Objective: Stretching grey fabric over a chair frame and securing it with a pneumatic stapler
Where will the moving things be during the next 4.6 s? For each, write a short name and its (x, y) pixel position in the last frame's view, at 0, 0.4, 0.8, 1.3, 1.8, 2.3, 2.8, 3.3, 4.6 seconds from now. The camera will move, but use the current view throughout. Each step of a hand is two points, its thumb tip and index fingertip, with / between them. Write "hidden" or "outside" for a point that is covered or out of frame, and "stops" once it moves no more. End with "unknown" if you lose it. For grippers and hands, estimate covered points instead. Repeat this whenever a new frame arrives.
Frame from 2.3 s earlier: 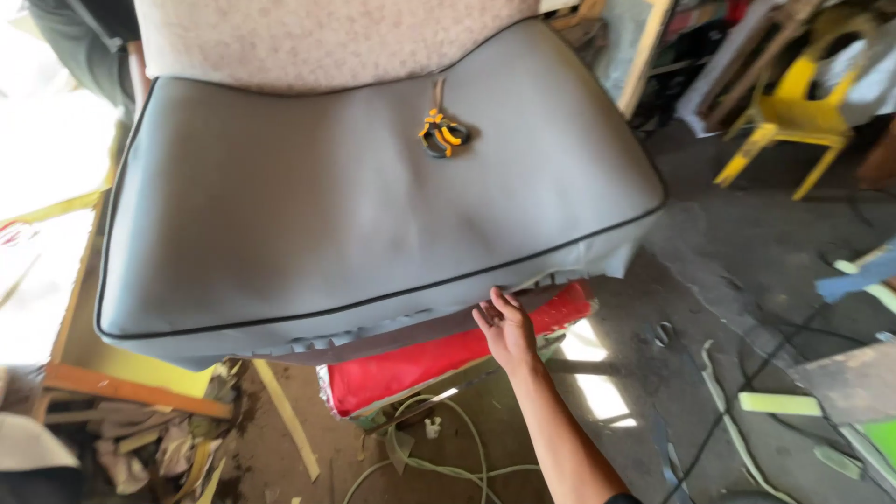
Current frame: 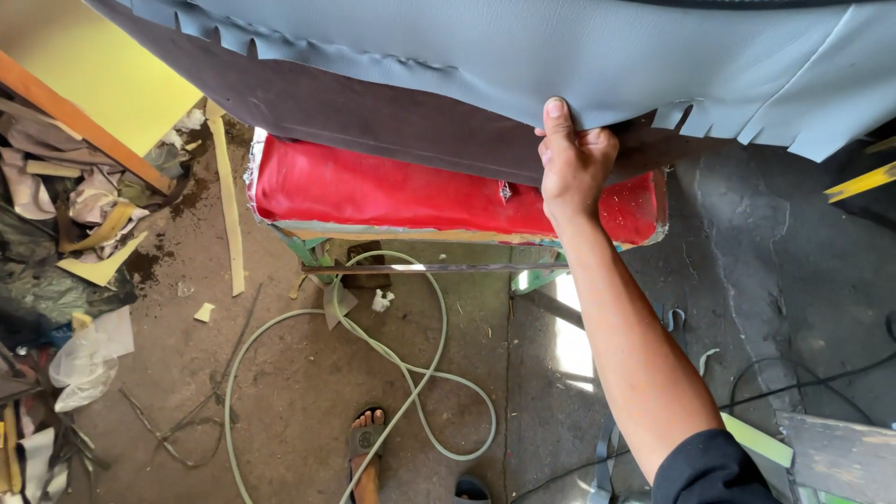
black pneumatic stapler: hidden (423, 426) (501, 226) (517, 184) (512, 190) (534, 182) (564, 192) (557, 182) (475, 181)
grey fabric seat cover: (532, 59) (524, 66) (540, 62) (535, 58) (522, 58) (527, 50) (531, 54) (530, 58) (497, 53)
right hand: (558, 103)/(539, 131) (546, 92)/(533, 133) (551, 91)/(538, 132) (550, 103)/(542, 125) (546, 98)/(538, 125) (594, 103)/(595, 142) (591, 107)/(586, 141) (590, 107)/(586, 135) (510, 96)/(510, 123)

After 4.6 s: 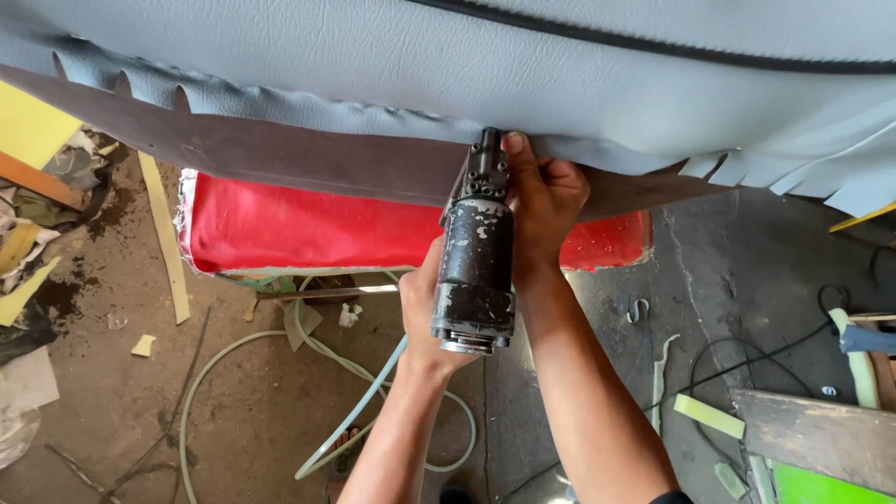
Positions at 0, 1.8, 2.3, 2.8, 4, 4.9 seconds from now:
black pneumatic stapler: (476, 248) hidden hidden hidden outside outside
grey fabric seat cover: (483, 70) outside outside outside outside outside
right hand: (512, 140)/(512, 172) (606, 157)/(582, 161) outside outside (661, 136)/(669, 143) (661, 152)/(656, 180)

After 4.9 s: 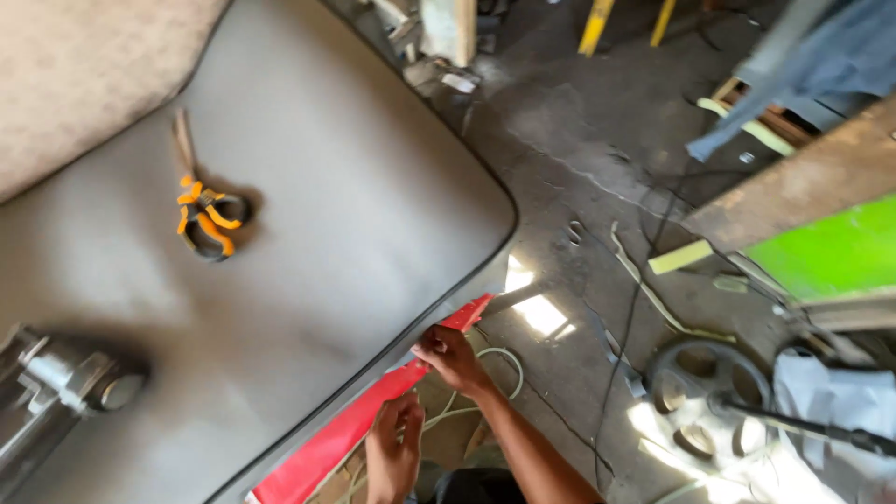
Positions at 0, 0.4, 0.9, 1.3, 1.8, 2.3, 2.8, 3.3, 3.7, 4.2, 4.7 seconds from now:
black pneumatic stapler: (56, 392) (56, 392) (56, 392) (56, 392) (56, 392) (14, 383) outside (440, 376) (442, 357) stops
grey fabric seat cover: (266, 280) (251, 289) (272, 294) (310, 284) (253, 305) (233, 293) (282, 291) (336, 297) (337, 294) (347, 287) (347, 287)
left hand: (415, 410)/(419, 402) (408, 351)/(422, 361) (413, 335)/(423, 340) (404, 334)/(416, 341) (335, 447)/(355, 459) (46, 481)/(2, 419) outside (457, 403)/(450, 403) (462, 386)/(448, 380) (463, 380)/(451, 375) (467, 384)/(458, 380)
right hand: (414, 347)/(423, 360) (415, 341)/(438, 354) (403, 340)/(419, 354) (409, 333)/(424, 348) (409, 331)/(422, 346) (408, 329)/(416, 343) (411, 335)/(423, 349) stops

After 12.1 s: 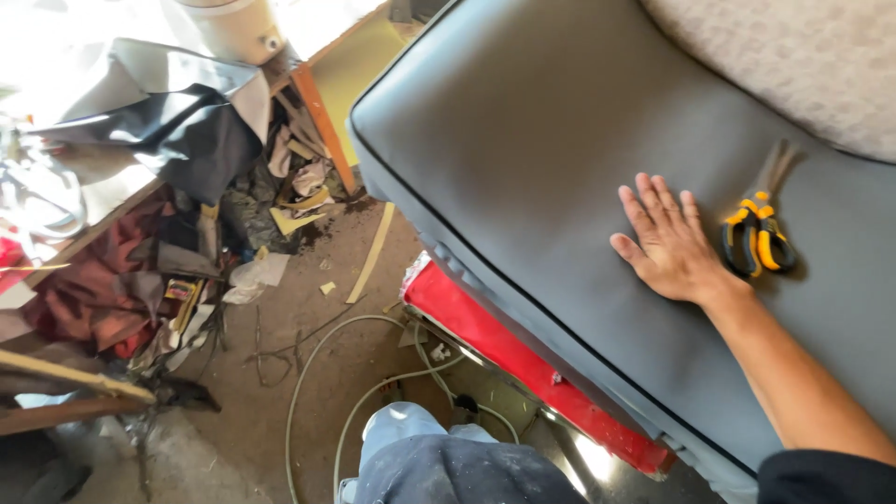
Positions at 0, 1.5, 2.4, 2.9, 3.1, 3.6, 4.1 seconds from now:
grey fabric seat cover: (644, 210) (644, 210) (677, 260) (670, 255) (655, 255) (648, 234) (650, 231)
right hand: (617, 238)/(623, 192) (346, 161)/(352, 92) (398, 220)/(350, 152) (399, 226)/(358, 153) (386, 222)/(356, 153) (376, 223)/(350, 153) (381, 201)/(352, 150)

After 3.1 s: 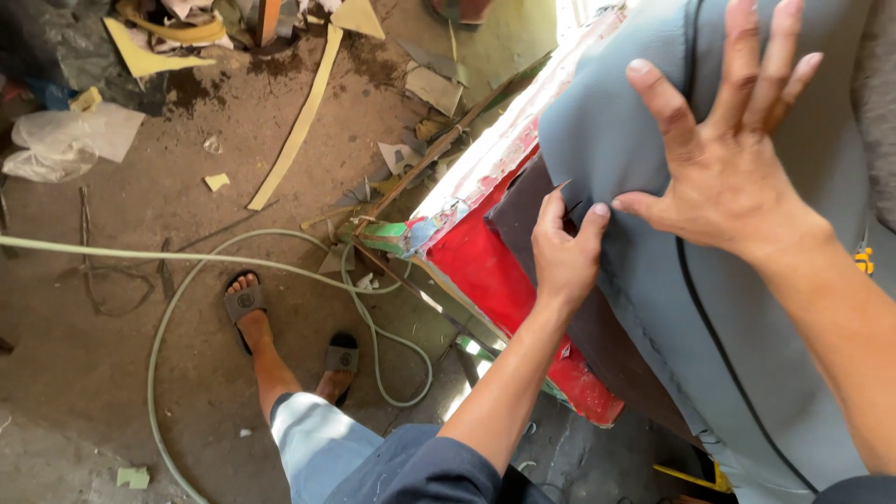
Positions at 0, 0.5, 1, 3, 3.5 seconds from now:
grey fabric seat cover: (728, 266) (729, 244) (729, 240) (667, 302) (672, 299)
left hand: (599, 208)/(590, 186) (590, 183)/(590, 182) (577, 175)/(567, 181) (556, 170)/(541, 169) (546, 170)/(545, 147)
right hand: (599, 197)/(634, 66) (582, 195)/(631, 64) (574, 150)/(629, 58) unknown

